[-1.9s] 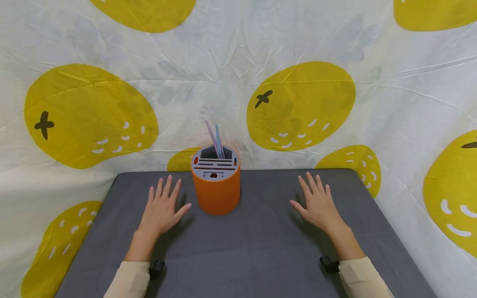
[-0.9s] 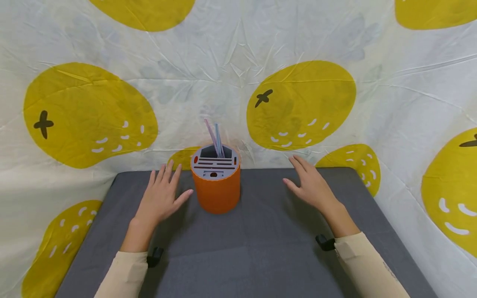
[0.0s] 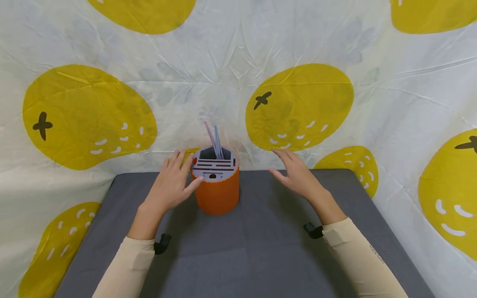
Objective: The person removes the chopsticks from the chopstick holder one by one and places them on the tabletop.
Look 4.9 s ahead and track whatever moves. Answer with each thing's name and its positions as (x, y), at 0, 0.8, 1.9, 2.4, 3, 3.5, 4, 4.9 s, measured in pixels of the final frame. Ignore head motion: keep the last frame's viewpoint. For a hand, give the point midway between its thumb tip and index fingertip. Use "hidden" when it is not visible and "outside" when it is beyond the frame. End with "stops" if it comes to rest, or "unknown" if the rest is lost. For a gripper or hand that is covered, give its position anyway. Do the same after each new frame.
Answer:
purple straw-like chopstick: (218, 145) (218, 145) (218, 145) (218, 145) (220, 144) (225, 141) (236, 132) (269, 115)
right hand: (276, 161) (258, 151) (226, 137) (222, 140) (222, 141) (228, 136) (241, 122) (278, 101)

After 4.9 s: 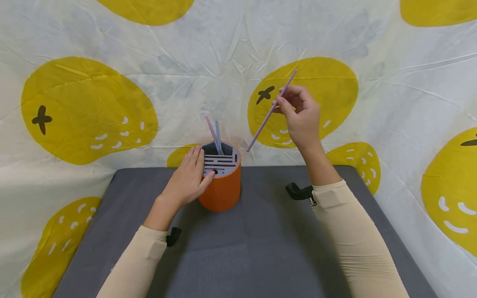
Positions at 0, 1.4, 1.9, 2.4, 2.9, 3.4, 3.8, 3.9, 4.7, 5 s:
purple straw-like chopstick: (272, 110) (269, 182) (266, 193) (265, 200) (265, 204) stops
right hand: (282, 96) (274, 161) (269, 172) (268, 180) (267, 184) (267, 185) (267, 185) (267, 185) (260, 163) (254, 152)

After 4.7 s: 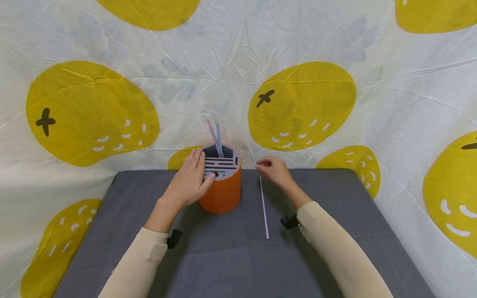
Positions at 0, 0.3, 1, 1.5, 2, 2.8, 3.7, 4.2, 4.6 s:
purple straw-like chopstick: (216, 142) (216, 142) (216, 142) (216, 142) (215, 143) (213, 145) (223, 137) (238, 125) (267, 114)
right hand: (261, 166) (254, 154) (232, 143) (221, 144) (218, 144) (216, 148) (227, 133) (246, 115) (279, 103)

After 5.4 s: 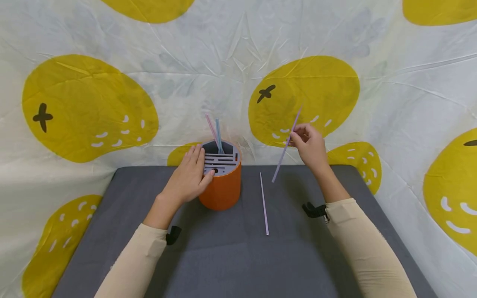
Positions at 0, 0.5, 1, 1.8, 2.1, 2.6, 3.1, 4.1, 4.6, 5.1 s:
purple straw-like chopstick: (287, 145) (278, 179) (275, 191) (273, 203) (273, 203) (275, 204) (274, 205) (272, 211) stops
right hand: (296, 132) (287, 159) (281, 172) (278, 183) (278, 185) (277, 186) (277, 186) (277, 180) (268, 164) (249, 143)

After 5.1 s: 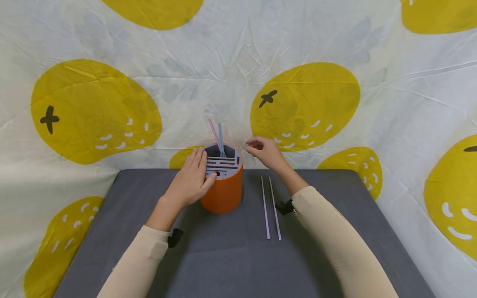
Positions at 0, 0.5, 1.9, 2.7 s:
blue straw-like chopstick: (221, 140) (221, 140) (224, 139) (241, 129)
right hand: (251, 147) (236, 138) (227, 136) (252, 114)

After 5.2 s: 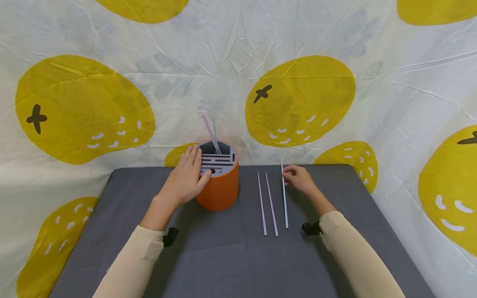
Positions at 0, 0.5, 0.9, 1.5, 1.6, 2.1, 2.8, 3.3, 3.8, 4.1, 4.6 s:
blue straw-like chopstick: (284, 193) (282, 200) (283, 203) (283, 205) (283, 205) (281, 205) (279, 214) stops
right hand: (288, 174) (285, 181) (284, 185) (284, 186) (284, 186) (284, 186) (274, 166) (253, 145) (230, 135) (223, 135) (219, 136)

